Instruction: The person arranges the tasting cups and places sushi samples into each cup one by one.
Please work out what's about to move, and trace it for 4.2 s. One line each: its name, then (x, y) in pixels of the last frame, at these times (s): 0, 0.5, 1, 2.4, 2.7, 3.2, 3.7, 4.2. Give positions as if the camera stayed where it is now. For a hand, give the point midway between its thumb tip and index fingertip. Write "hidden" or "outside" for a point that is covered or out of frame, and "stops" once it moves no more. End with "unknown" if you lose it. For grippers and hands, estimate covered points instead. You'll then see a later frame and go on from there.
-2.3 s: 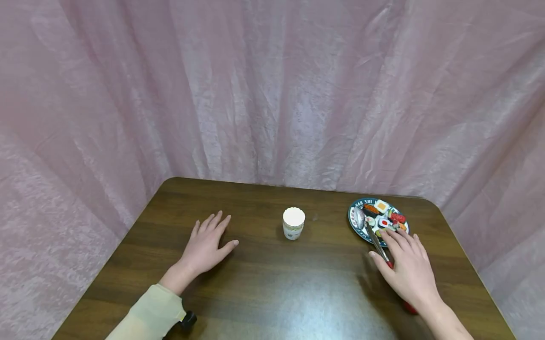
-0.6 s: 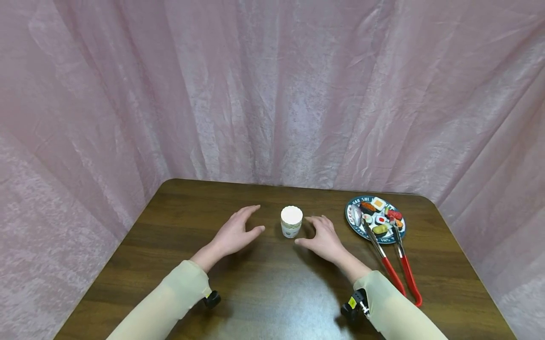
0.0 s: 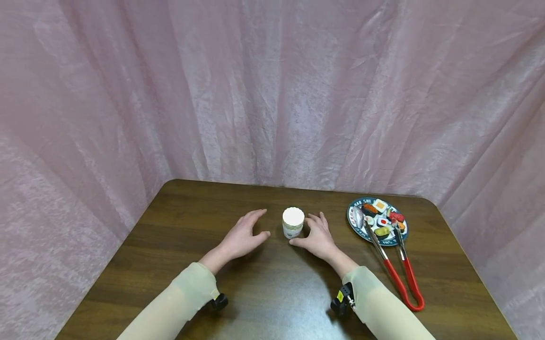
left hand: (265, 220) (270, 217) (276, 215) (290, 217) stops

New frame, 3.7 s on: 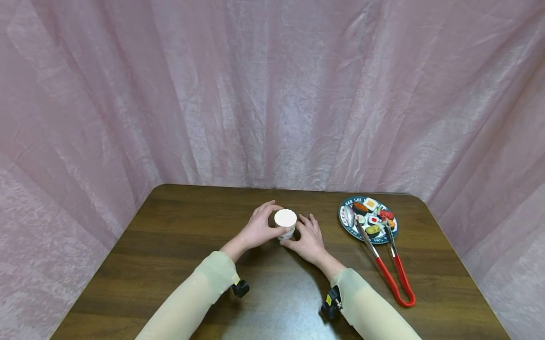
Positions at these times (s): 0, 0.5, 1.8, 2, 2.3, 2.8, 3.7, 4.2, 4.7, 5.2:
white paper cup with pale blue pattern: (285, 220) (286, 217) (225, 193) (222, 197) (223, 202) (229, 203) stops
left hand: (283, 219) (283, 215) (222, 192) (220, 195) (221, 199) (225, 200) (227, 202) (222, 200) (217, 195) (216, 191)

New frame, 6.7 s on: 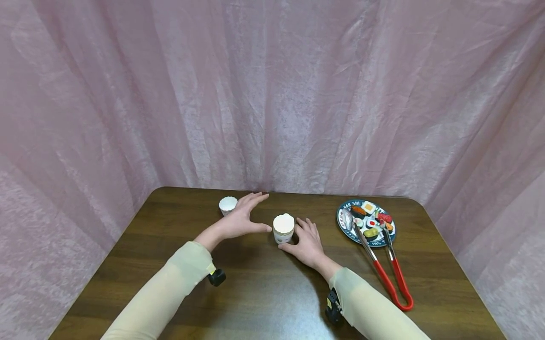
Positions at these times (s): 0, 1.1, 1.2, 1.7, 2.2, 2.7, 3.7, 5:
left hand: (267, 210) (282, 222) (282, 222) (283, 219) (284, 214) (283, 213) (285, 210) (279, 221)

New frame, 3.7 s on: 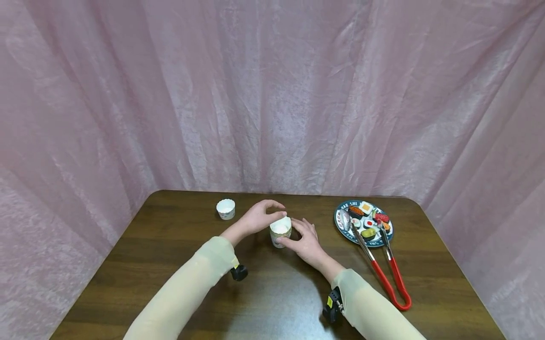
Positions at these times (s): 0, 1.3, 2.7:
green patterned paper cup: (280, 228) (280, 225) (252, 208)
left hand: (282, 212) (276, 222) (249, 206)
right hand: (279, 229) (277, 236) (277, 241)

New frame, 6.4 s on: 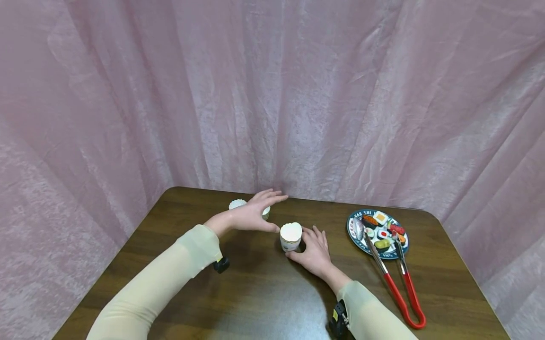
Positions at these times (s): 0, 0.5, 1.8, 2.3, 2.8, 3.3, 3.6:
orange patterned paper cup: (291, 234) (291, 234) (289, 236) (289, 235) (289, 233) (289, 226) (283, 210)
left hand: (281, 212) (285, 227) (286, 233) (285, 233) (286, 232) (285, 223) (279, 209)

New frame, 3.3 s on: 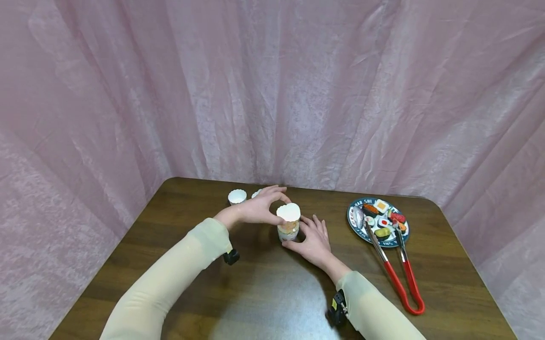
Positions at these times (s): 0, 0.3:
orange patterned paper cup: (289, 216) (283, 201)
left hand: (285, 213) (278, 200)

